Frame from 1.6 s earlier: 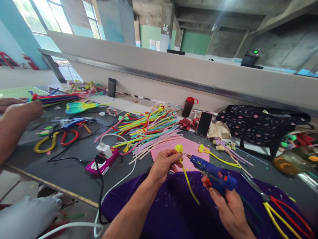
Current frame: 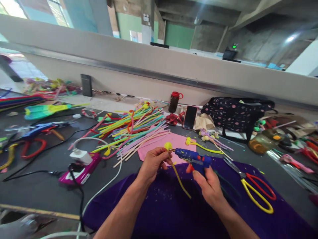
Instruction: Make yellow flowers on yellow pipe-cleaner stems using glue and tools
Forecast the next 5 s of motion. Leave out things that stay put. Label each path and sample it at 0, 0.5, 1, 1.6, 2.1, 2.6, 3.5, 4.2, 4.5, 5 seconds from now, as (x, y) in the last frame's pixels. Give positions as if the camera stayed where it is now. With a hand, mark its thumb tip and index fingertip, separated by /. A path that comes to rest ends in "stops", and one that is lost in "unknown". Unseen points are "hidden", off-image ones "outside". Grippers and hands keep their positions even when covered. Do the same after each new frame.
blue hot glue gun: (195, 159) (200, 151) (200, 150) (180, 152) (186, 159) (181, 151) (177, 152) (178, 152) stops
yellow pipe-cleaner flower with stem: (176, 171) (163, 181) (171, 181) (170, 194) stops
translucent glue stick: hidden hidden hidden hidden (226, 132) (228, 127) (223, 180) (233, 167) (236, 168) (250, 173)
left hand: (171, 152)/(173, 155) (170, 151)/(172, 153) (173, 155)/(169, 154) (185, 153)/(189, 152) (189, 160)/(195, 165) (188, 162)/(187, 160) (175, 153)/(181, 154) (178, 155)/(181, 154) (179, 156)/(182, 154) (181, 157)/(182, 154)
right hand: (196, 173)/(192, 169) (204, 158)/(200, 156) (205, 158)/(203, 157) (212, 147)/(208, 148) (221, 139)/(222, 139) (237, 139)/(239, 140) (213, 165)/(201, 156) (210, 158)/(202, 152) (210, 158)/(203, 153) (210, 159)/(209, 159)

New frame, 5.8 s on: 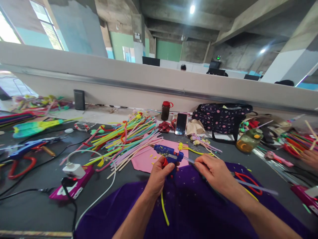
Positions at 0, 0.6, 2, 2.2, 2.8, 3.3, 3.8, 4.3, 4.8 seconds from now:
blue hot glue gun: (170, 156) (172, 156) (173, 159) (175, 158) (168, 157) (169, 156) (173, 158) (174, 159) (177, 160)
translucent glue stick: (231, 178) (228, 177) (217, 168) (227, 176) (217, 162) (204, 158) (201, 158) (204, 157) (207, 160)
left hand: (175, 165)/(174, 158) (176, 166)/(176, 160) (181, 171)/(181, 166) (182, 171)/(181, 167) (173, 160)/(173, 158) (167, 155)/(176, 156) (173, 160)/(179, 159) (176, 161)/(181, 159) (180, 165)/(184, 165)
right hand: (198, 163)/(196, 167) (200, 165)/(198, 168) (196, 166)/(197, 173) (195, 165)/(195, 168) (184, 161)/(184, 155) (177, 173)/(176, 172) (184, 172)/(181, 173) (182, 174)/(182, 177) (184, 178)/(182, 178)

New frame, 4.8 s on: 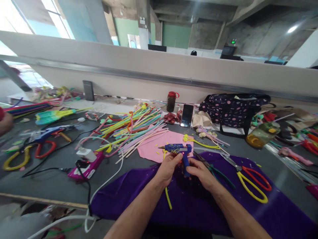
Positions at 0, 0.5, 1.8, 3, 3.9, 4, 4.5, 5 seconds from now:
blue hot glue gun: (180, 151) (197, 152) (192, 158) (191, 161) (188, 165) stops
yellow pipe-cleaner flower with stem: (166, 190) (166, 190) (165, 173) (173, 178) (174, 173) stops
translucent glue stick: (211, 151) (235, 166) (235, 169) (229, 182) (222, 189) stops
left hand: (182, 155)/(186, 155) (183, 168)/(184, 158) (165, 151)/(163, 153) (168, 153)/(168, 154) (169, 154)/(169, 157) stops
right hand: (186, 168)/(184, 168) (190, 164)/(192, 168) (188, 169)/(186, 169) (185, 171)/(183, 167) (182, 174)/(184, 158) (182, 173)/(183, 159) (182, 174)/(183, 162) (182, 174)/(182, 162)

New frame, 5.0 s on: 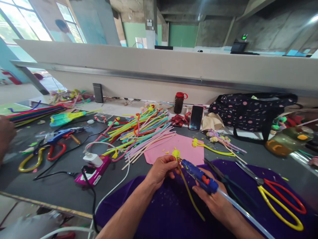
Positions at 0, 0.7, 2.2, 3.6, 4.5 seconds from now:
blue hot glue gun: (200, 177) (201, 177) (208, 177) (199, 164) (190, 161)
translucent glue stick: (246, 214) (250, 217) (258, 220) (267, 186) (224, 163)
left hand: (179, 163)/(179, 166) (180, 163)/(180, 165) (179, 162)/(179, 164) (175, 159)/(175, 160) (175, 159)/(175, 161)
right hand: (195, 187)/(194, 172) (195, 187)/(195, 173) (199, 186)/(199, 179) (198, 166)/(195, 165) (200, 169)/(200, 170)

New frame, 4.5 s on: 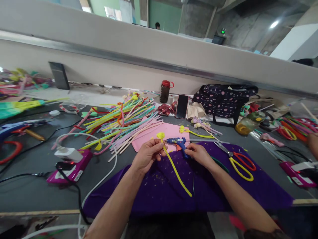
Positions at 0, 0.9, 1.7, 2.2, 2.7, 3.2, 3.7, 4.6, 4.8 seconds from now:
yellow pipe-cleaner flower with stem: (173, 166) (174, 165) (174, 167) (172, 172) (166, 171) (167, 166) (164, 168) (161, 170) (159, 171)
small yellow petal piece: hidden hidden hidden hidden (174, 133) (171, 135) (169, 141) (162, 144) (162, 144)
right hand: (186, 152)/(186, 153) (189, 159)/(186, 150) (180, 153)/(177, 152) (167, 151)/(167, 153) (174, 134)/(171, 133) (172, 136)/(173, 136) (171, 139)/(172, 142) (164, 142)/(165, 147) (165, 143)/(165, 144)

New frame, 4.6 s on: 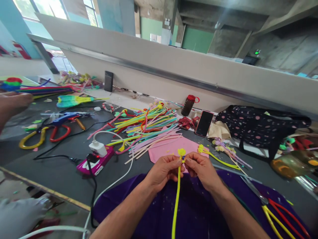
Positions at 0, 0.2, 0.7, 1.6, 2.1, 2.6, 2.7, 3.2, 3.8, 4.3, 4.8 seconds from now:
yellow pipe-cleaner flower with stem: (178, 193) (176, 193) (165, 197) (158, 201) (155, 200) (160, 200) (161, 199) (161, 195) (160, 196) (181, 181) (187, 182)
small yellow petal piece: (183, 161) (184, 162) (190, 163) (191, 170) (191, 170) hidden hidden hidden hidden hidden hidden
left hand: (182, 162)/(183, 166) (182, 162)/(182, 166) (185, 167)/(183, 172) (187, 175)/(185, 178) (188, 175)/(187, 178) (188, 171)/(186, 175) (187, 168)/(186, 173) (186, 168)/(186, 173) (187, 170)/(185, 175) (180, 160)/(181, 160) (184, 167)/(184, 161)
right hand: (186, 159)/(186, 165) (187, 162)/(186, 163) (194, 164)/(192, 166) (194, 168)/(192, 169) (194, 168)/(192, 170) (205, 160)/(197, 155) (205, 158)/(198, 153) (191, 174)/(186, 155) (190, 176)/(186, 162) (179, 169)/(179, 167) (184, 168)/(182, 173)

